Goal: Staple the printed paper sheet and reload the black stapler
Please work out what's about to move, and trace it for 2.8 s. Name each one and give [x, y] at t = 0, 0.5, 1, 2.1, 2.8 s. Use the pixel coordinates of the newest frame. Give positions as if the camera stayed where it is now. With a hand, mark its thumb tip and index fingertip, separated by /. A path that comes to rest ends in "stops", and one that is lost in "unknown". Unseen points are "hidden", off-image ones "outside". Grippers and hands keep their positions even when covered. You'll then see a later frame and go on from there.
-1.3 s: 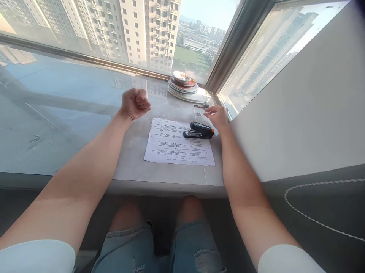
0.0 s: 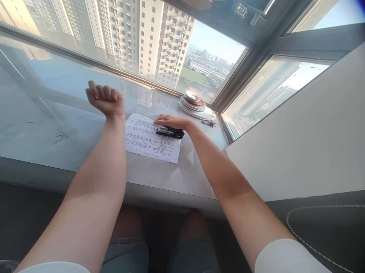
black stapler with orange button: [170, 131] [153, 127] [189, 145] [193, 143] [193, 143]
printed paper sheet: [152, 139] [133, 140] [168, 152] [178, 149] [178, 149]
left hand: [83, 87]/[97, 92] [90, 79]/[105, 90] [167, 104]/[160, 110] [173, 129]/[171, 131] [173, 121]/[169, 123]
right hand: [154, 124]/[154, 123] [137, 126]/[141, 127] [177, 145]/[174, 142] [201, 118]/[202, 130] [201, 123]/[211, 131]

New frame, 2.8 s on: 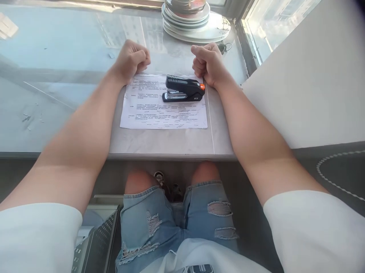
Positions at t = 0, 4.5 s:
left hand: [149, 60]/[142, 66] [133, 111]/[143, 104]
right hand: [192, 49]/[211, 59] [237, 234]/[205, 195]

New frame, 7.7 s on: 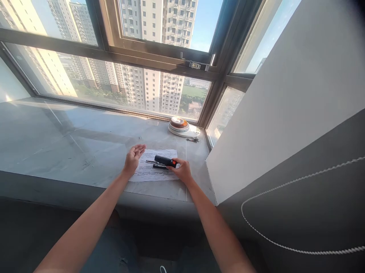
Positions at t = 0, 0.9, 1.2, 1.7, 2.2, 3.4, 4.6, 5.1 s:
black stapler with orange button: [165, 162] [163, 163] [164, 164] [164, 165] [164, 165] [164, 165] [166, 161] [170, 154]
small strip of staples: hidden hidden hidden [174, 161] hidden [186, 149] stops
left hand: [143, 150]/[143, 146] [154, 174]/[156, 165] [154, 176]/[157, 168] [153, 168]/[153, 162] [142, 151]/[146, 150] [137, 147]/[145, 141] [142, 143]/[145, 140] [146, 141]/[148, 142]
right hand: [167, 166]/[170, 161] [156, 180]/[153, 178] [158, 178]/[153, 177] [175, 165]/[173, 161] unknown

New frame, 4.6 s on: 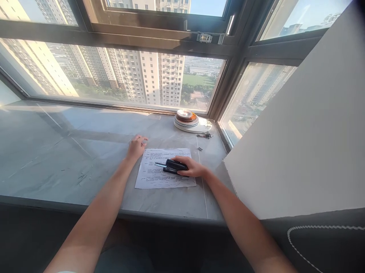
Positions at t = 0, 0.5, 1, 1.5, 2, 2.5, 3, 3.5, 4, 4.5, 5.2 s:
black stapler with orange button: [176, 167] [179, 157] [179, 157] [179, 157] [179, 157] [178, 161] [170, 165] [193, 175] [194, 172] [152, 162] [178, 171]
printed paper sheet: [165, 169] [165, 169] [165, 169] [165, 169] [165, 169] [165, 169] [165, 169] [185, 181] [185, 177] [140, 174] [169, 179]
small strip of staples: [145, 140] [149, 140] [166, 154] [167, 154] hidden hidden hidden hidden hidden hidden hidden
left hand: [145, 144]/[148, 140] [149, 142]/[152, 142] [165, 154]/[168, 155] [166, 153]/[169, 154] [165, 154]/[168, 154] [169, 158]/[170, 155] [143, 135]/[138, 146] [135, 134]/[129, 143] [122, 134]/[123, 145] [90, 138]/[102, 146] [134, 134]/[131, 145]
right hand: [177, 174]/[169, 163] [180, 162]/[175, 153] [180, 162]/[175, 153] [180, 162]/[175, 154] [180, 162]/[174, 153] [177, 165]/[172, 157] [169, 171]/[165, 161] [201, 166]/[194, 160] [188, 157]/[192, 148] [149, 151]/[151, 142] [176, 157]/[175, 147]

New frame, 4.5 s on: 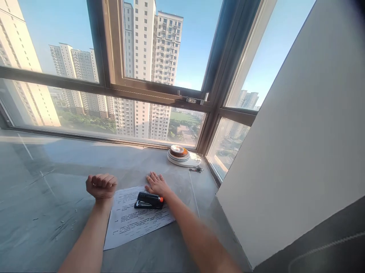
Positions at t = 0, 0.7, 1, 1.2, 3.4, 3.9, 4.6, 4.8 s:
black stapler with orange button: [149, 201] [177, 209] [178, 205] [178, 205] [178, 205] [178, 205] [176, 203] [173, 198]
printed paper sheet: [137, 216] [171, 219] [172, 208] stops
left hand: [90, 175]/[97, 184] [134, 170]/[128, 181] [161, 182]/[159, 184] [164, 191]/[162, 188] [163, 191]/[161, 192] [164, 191]/[161, 192] [163, 194]/[164, 194] [162, 190]/[163, 191]
right hand: [144, 187]/[147, 177] [172, 193]/[171, 182] [173, 190]/[172, 181] [177, 184]/[174, 180] unknown

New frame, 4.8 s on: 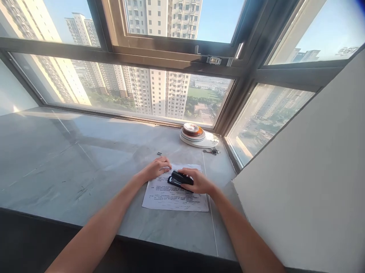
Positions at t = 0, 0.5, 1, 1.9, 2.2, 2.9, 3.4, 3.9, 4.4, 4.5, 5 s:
black stapler with orange button: [181, 180] [195, 161] [189, 161] [187, 167] [187, 168] [192, 166] [192, 169] [190, 170] stops
printed paper sheet: [176, 188] [176, 188] [170, 192] [168, 198] [167, 197] [164, 195] [163, 199] stops
left hand: [170, 171]/[172, 171] [169, 170]/[172, 165] [168, 171]/[170, 169] [169, 169]/[173, 168] [169, 169]/[169, 171] [168, 167]/[161, 171] stops
right hand: [182, 186]/[176, 175] [196, 160]/[196, 154] [193, 163]/[187, 156] [186, 169]/[182, 166] [187, 164]/[184, 164] [188, 163]/[189, 166] [187, 166]/[190, 168] [186, 165]/[187, 171] [185, 169]/[185, 171] [185, 169]/[185, 172] [185, 169]/[185, 175]

